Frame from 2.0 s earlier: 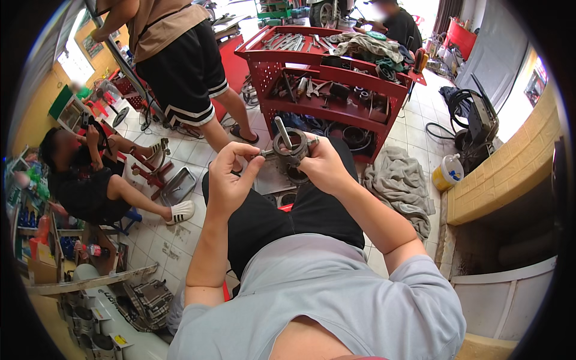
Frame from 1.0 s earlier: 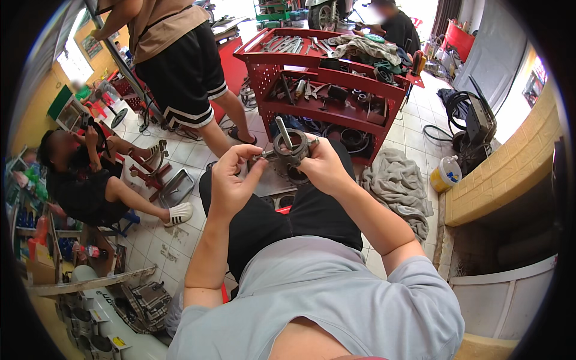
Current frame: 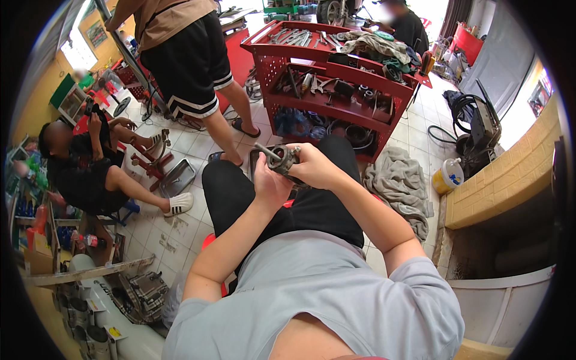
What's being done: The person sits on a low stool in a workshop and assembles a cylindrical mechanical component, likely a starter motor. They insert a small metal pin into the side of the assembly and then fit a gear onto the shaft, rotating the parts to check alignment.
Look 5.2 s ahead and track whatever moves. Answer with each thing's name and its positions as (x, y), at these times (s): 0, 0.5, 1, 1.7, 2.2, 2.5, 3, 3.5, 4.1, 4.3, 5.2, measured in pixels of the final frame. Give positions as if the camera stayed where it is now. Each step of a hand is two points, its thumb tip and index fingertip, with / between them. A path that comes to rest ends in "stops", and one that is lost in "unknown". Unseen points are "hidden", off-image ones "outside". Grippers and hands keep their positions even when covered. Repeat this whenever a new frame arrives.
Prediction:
cylindrical metal assembly with shaft: (284, 163) (285, 174) (273, 166) (276, 132) (287, 138) stops
small metal bolt: (296, 150) hidden hidden hidden (295, 125) (294, 124) hidden hidden hidden hidden hidden
left hand: (265, 153)/(286, 149) (271, 170)/(286, 163) (265, 161)/(275, 155) (265, 132)/(274, 127) (266, 135)/(266, 133) (269, 133)/(273, 133) (273, 131)/(273, 129) (278, 135)/(276, 132) (276, 135)/(275, 132) (276, 135)/(274, 131) (277, 141)/(276, 133)
right hand: (285, 169)/(276, 164) (283, 179)/(288, 177) (269, 168)/(275, 165) (268, 131)/(274, 131) (283, 128)/(286, 128) (282, 126)/(286, 126) (285, 125)/(283, 125) (286, 124)/(281, 128) stops

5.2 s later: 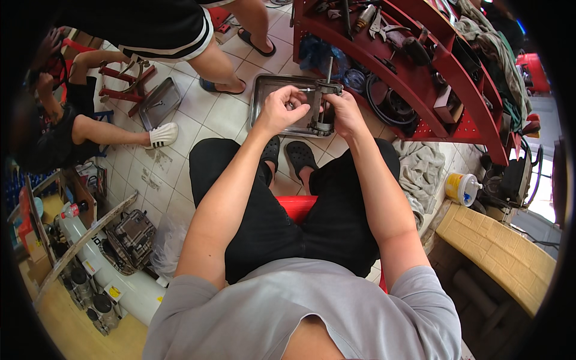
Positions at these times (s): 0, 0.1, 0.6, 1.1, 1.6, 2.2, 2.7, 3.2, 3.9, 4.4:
left hand: (303, 107)/(304, 92) (305, 104)/(305, 89) (305, 98)/(305, 91) (307, 103)/(305, 94) (303, 108)/(307, 98) (300, 106)/(305, 100) (301, 112)/(308, 104) (301, 107)/(307, 100) (301, 101)/(307, 95) (303, 94)/(305, 103)

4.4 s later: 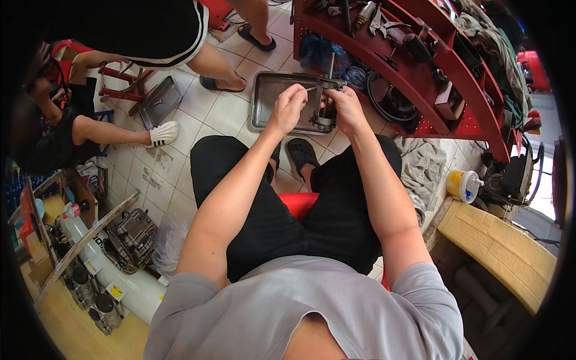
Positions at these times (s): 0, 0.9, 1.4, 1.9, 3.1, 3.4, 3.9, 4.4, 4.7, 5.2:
cylindrical metal assembly with shaft: (325, 102) (326, 102) (324, 103) (320, 106) (319, 91) (322, 94) (323, 89) (324, 88) (317, 84) (303, 107)
small metal bolt: (310, 89) (308, 91) (305, 94) (301, 99) hidden hidden hidden hidden hidden hidden
small metal bolt: hidden (341, 84) (338, 85) (332, 85) (323, 78) (330, 82) (333, 78) (333, 76) (325, 70) (316, 76)
left hand: (303, 91)/(306, 100) (298, 87)/(305, 93) (300, 87)/(298, 104) (293, 88)/(304, 98) (290, 119)/(291, 117) (292, 115)/(294, 117) (288, 114)/(291, 117) (284, 105)/(287, 108) (297, 88)/(302, 93) (270, 73)/(309, 81)
right hand: (324, 88)/(321, 92) (322, 89)/(320, 94) (319, 91)/(316, 94) (312, 96)/(311, 98) (315, 90)/(319, 92) (320, 92)/(322, 92) (322, 89)/(321, 87) (322, 86)/(323, 87) (313, 82)/(317, 86) (294, 92)/(296, 95)

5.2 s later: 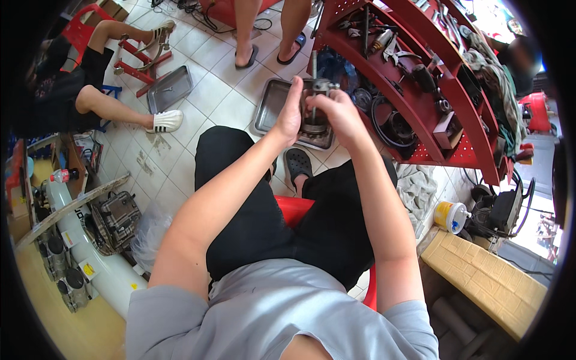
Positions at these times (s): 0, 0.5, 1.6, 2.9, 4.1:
cylindrical metal assembly with shaft: (316, 112) (305, 119) (306, 119) (307, 119) (304, 124)
small metal bolt: (334, 86) hidden (327, 118) (326, 116) (325, 113)
left hand: (293, 74)/(325, 90) (317, 137)/(312, 121) (320, 131)/(316, 117) (322, 130)/(323, 128) (319, 130)/(317, 129)
right hand: (311, 96)/(311, 100) (328, 105)/(322, 128) (330, 114)/(325, 119) (327, 118)/(329, 115) (326, 116)/(328, 116)

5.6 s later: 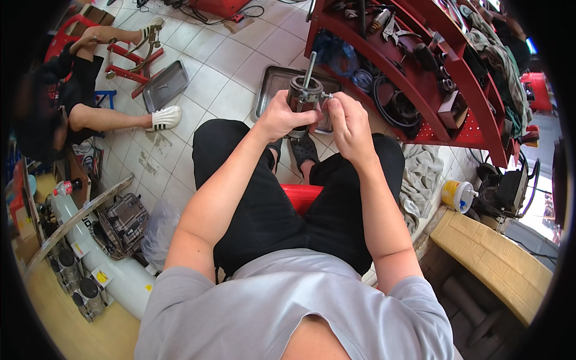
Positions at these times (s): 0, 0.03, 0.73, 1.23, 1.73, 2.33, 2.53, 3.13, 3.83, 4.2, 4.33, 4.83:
small metal bolt: (328, 96) (327, 95) (327, 98) (330, 106) (333, 108) (329, 107) (329, 107) (327, 106) (331, 96) (327, 99) stops
right hand: (329, 100)/(328, 106) (329, 99)/(327, 108) (326, 102)/(329, 94) (328, 106)/(329, 99) (332, 109)/(333, 109) (332, 105)/(329, 119) (334, 104)/(336, 124) (326, 110)/(330, 107) (330, 101)/(334, 94) (328, 101)/(325, 99) stops

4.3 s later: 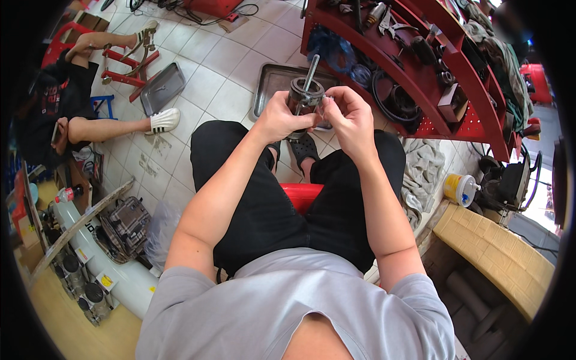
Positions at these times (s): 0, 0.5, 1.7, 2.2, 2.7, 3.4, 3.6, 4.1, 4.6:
cylindrical metal assembly with shaft: (304, 103) (300, 105) (317, 104) (327, 107) (330, 108) (323, 105) (321, 110) (317, 108) (313, 114)
small metal bolt: (324, 99) (321, 100) hidden hidden hidden hidden (341, 102) (335, 99) (332, 96)
left hand: (318, 118)/(320, 109) (318, 118)/(319, 112) (324, 108)/(323, 97) (333, 110)/(328, 99) (331, 114)/(336, 99) (328, 108)/(328, 98) (329, 110)/(331, 98) (322, 105)/(326, 94) (315, 100)/(320, 97)
right hand: (325, 100)/(323, 98) (323, 102)/(324, 100) (341, 98)/(332, 109) (353, 89)/(340, 108) (354, 90)/(346, 105) (351, 87)/(345, 109) (351, 88)/(346, 109) (340, 93)/(338, 106) (336, 95)/(337, 94)

